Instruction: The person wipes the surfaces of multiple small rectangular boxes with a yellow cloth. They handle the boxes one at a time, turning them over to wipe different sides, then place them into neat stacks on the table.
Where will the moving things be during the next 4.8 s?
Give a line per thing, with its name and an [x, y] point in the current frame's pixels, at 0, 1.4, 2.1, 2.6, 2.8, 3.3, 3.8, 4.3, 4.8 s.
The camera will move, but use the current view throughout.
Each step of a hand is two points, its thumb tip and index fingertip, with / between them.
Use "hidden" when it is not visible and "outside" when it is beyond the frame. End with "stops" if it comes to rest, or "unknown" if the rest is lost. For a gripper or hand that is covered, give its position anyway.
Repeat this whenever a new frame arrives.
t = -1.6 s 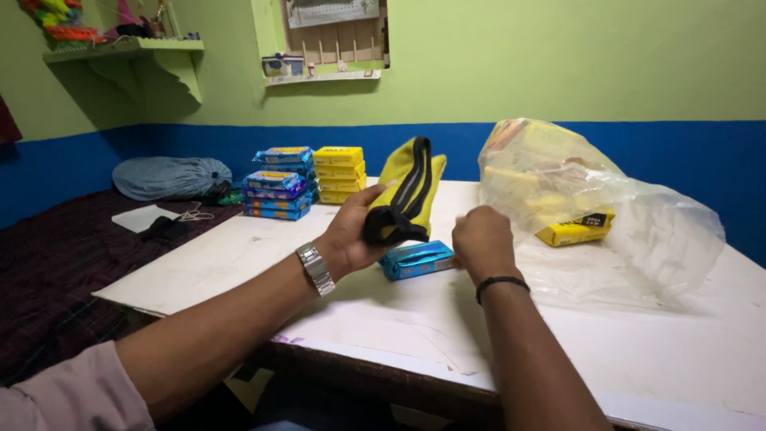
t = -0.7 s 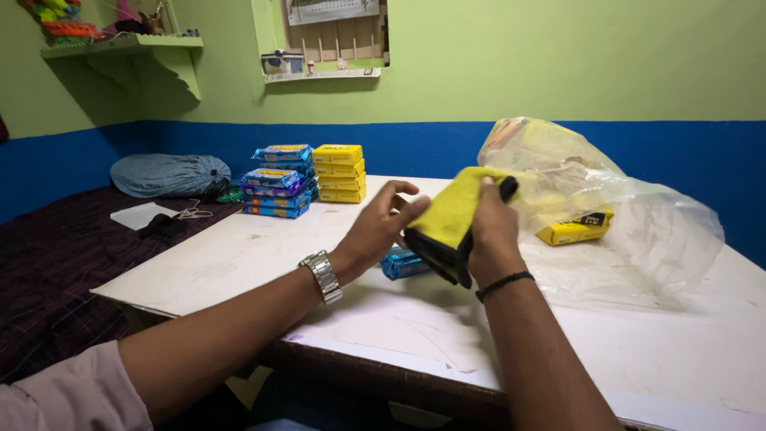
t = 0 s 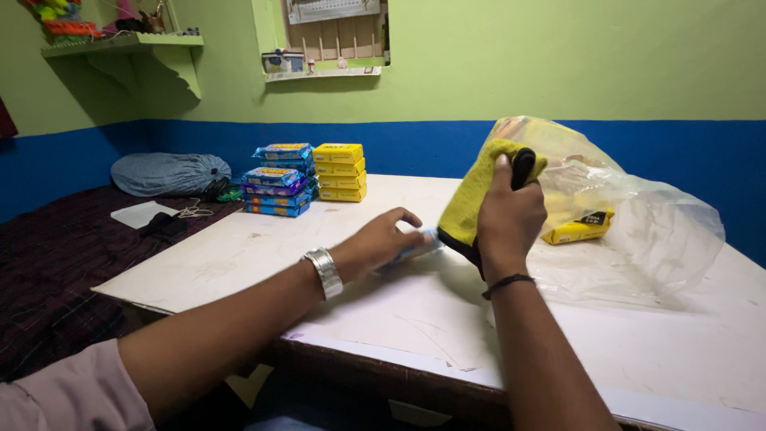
yellow cloth with black trim: [481, 198] [432, 204] [465, 205] [445, 212] [448, 216] [444, 217] [443, 218] [443, 247] [441, 211]
blue Power soap packet: [415, 247] [398, 232] [406, 223] [398, 225] [401, 227] [396, 225] [398, 229] [391, 213] [395, 211]
left hand: [426, 238]/[420, 230] [395, 203]/[415, 213] [390, 203]/[410, 213] [390, 197]/[408, 214] [391, 200]/[408, 216] [384, 198]/[399, 213] [386, 201]/[395, 214] [371, 193]/[390, 200] [377, 196]/[403, 205]
right hand: [502, 160]/[501, 187] [444, 218]/[442, 189] [466, 207]/[483, 186] [443, 211]/[453, 199] [447, 211]/[453, 203] [447, 209]/[449, 198] [448, 209]/[449, 199] [444, 229]/[453, 227] [448, 207]/[454, 192]

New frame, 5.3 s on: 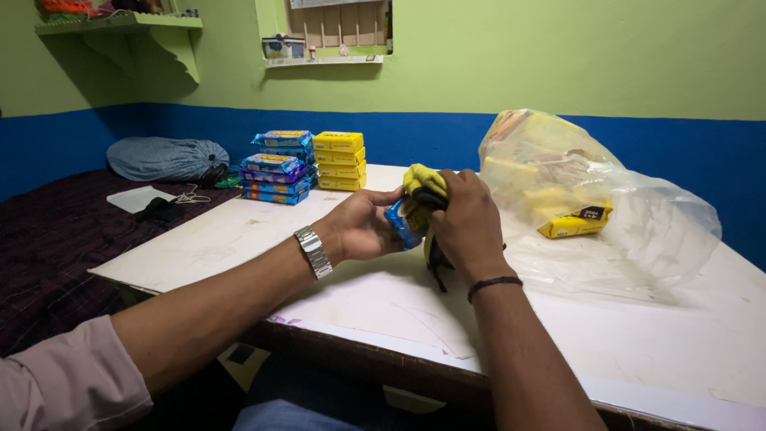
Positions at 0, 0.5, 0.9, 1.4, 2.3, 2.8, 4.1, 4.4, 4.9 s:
yellow cloth with black trim: [427, 192] [416, 199] [415, 195] [404, 217] [418, 197] [418, 198] [437, 228] [433, 224] [436, 233]
blue Power soap packet: [405, 221] [395, 198] [383, 195] [390, 191] [387, 192] [386, 193] [402, 184] [391, 184] [396, 186]
left hand: [400, 189]/[420, 200] [386, 177]/[404, 187] [382, 175]/[397, 185] [380, 175]/[390, 184] [382, 186]/[381, 187] [377, 187]/[384, 191] [385, 179]/[397, 187] stops
right hand: [440, 210]/[437, 179] [425, 210]/[420, 187] [424, 209]/[421, 183] [406, 227]/[408, 209] [425, 214]/[423, 177] [427, 212]/[423, 183] [448, 196]/[445, 199] [441, 195]/[439, 199] [443, 201]/[440, 211]

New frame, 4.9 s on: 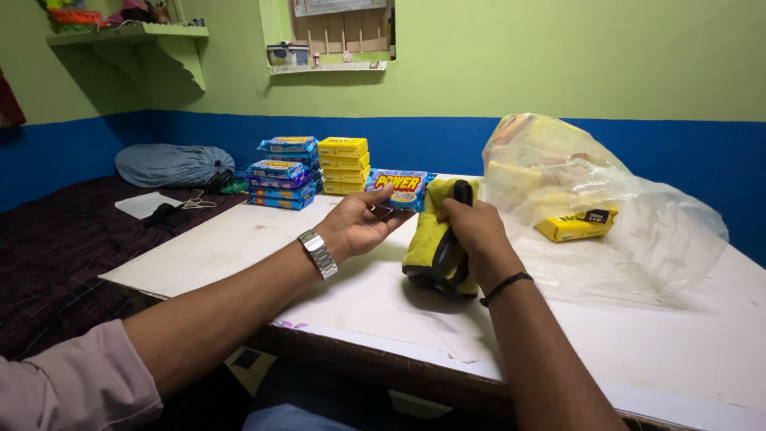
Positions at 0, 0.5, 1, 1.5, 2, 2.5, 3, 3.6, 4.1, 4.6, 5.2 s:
yellow cloth with black trim: [439, 236] [455, 217] [443, 234] [444, 237] [421, 236] [416, 211] [425, 202] [463, 225] [470, 209] [426, 206] [420, 207]
blue Power soap packet: [399, 189] [409, 190] [406, 200] [408, 204] [383, 222] [386, 226] [394, 227] [409, 232] [407, 224] [410, 230] [401, 215]
left hand: [388, 185]/[396, 192] [404, 195]/[402, 182] [411, 210]/[413, 187] [407, 209]/[405, 182] [391, 181]/[416, 191] [401, 183]/[419, 196] [399, 188]/[418, 200] [416, 199]/[438, 219] [408, 191]/[433, 212] [401, 193]/[422, 207] [390, 192]/[399, 204]
right hand: [445, 203]/[442, 214] [463, 188]/[469, 188] [447, 201]/[453, 206] [448, 204]/[454, 215] [423, 207]/[418, 213] [419, 227]/[420, 197] [431, 215]/[434, 192] [470, 199]/[468, 199] [481, 194]/[489, 185] [436, 218]/[433, 199] [422, 219]/[423, 192]

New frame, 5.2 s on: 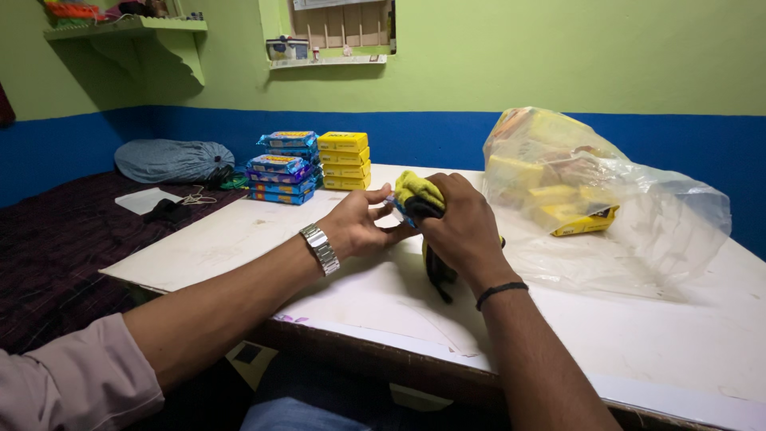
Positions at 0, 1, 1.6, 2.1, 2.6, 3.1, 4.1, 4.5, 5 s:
yellow cloth with black trim: [420, 201] [447, 188] [407, 207] [440, 191] [415, 203] [460, 195] [444, 193] [399, 223] [435, 197]
blue Power soap packet: [401, 210] [402, 212] [397, 220] [406, 219] [394, 222] [416, 222] [408, 218] [408, 193] [404, 205]
left hand: [390, 187]/[399, 199] [393, 189]/[414, 203] [394, 198]/[411, 198] [406, 198]/[417, 209] [395, 195]/[410, 199] [412, 199]/[423, 207] [406, 189]/[420, 200] [400, 192]/[417, 198] [393, 190]/[403, 204]
right hand: [422, 213]/[423, 186] [452, 193]/[459, 173] [416, 220]/[413, 190] [445, 201]/[452, 172] [417, 214]/[423, 186] [465, 205]/[483, 177] [453, 211]/[458, 178] [409, 239]/[399, 205] [440, 207]/[447, 183]

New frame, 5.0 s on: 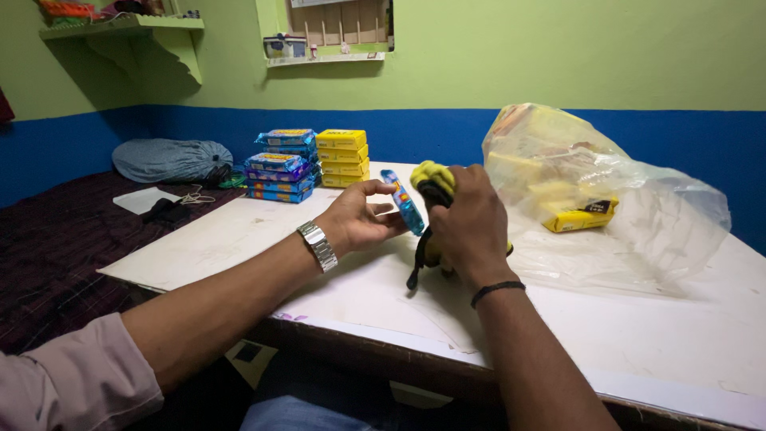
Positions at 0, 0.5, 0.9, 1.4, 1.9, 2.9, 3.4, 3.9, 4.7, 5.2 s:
yellow cloth with black trim: [433, 194] [453, 191] [456, 195] [457, 195] [460, 215] [457, 215] stops
blue Power soap packet: [403, 202] [401, 198] [406, 194] [397, 195] [396, 191] [285, 121] [279, 126] [283, 130] [289, 129] [290, 128]
left hand: [391, 187]/[402, 201] [393, 180]/[396, 191] [399, 194]/[395, 195] [384, 190]/[383, 197] [383, 190]/[381, 194] [273, 120]/[281, 123] [264, 125]/[269, 124] [270, 117]/[277, 124] [279, 126]/[282, 125] [276, 127]/[268, 125]
right hand: [438, 204]/[446, 179] [457, 197]/[468, 178] [461, 194]/[473, 179] [462, 194]/[475, 181] [470, 185]/[480, 181] [465, 186]/[472, 182] stops

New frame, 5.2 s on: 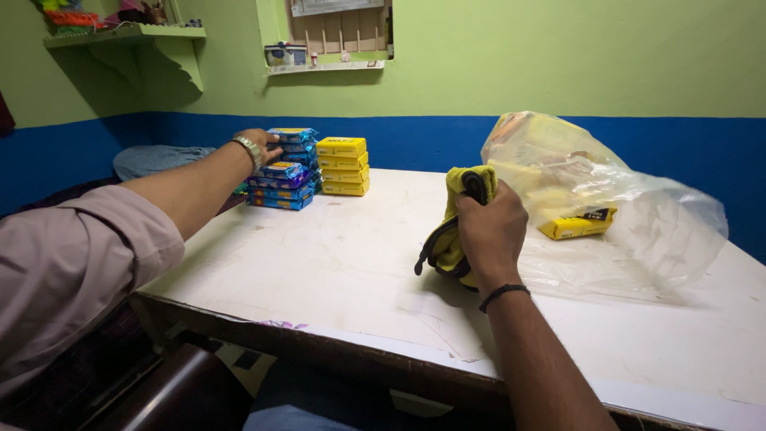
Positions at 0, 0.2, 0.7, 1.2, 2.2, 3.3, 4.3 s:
left hand: [278, 134]/[270, 132] [278, 135]/[272, 132] [277, 136]/[270, 133] [283, 138]/[276, 135] [288, 139]/[279, 137] [287, 140]/[279, 139] [351, 147]/[353, 148]

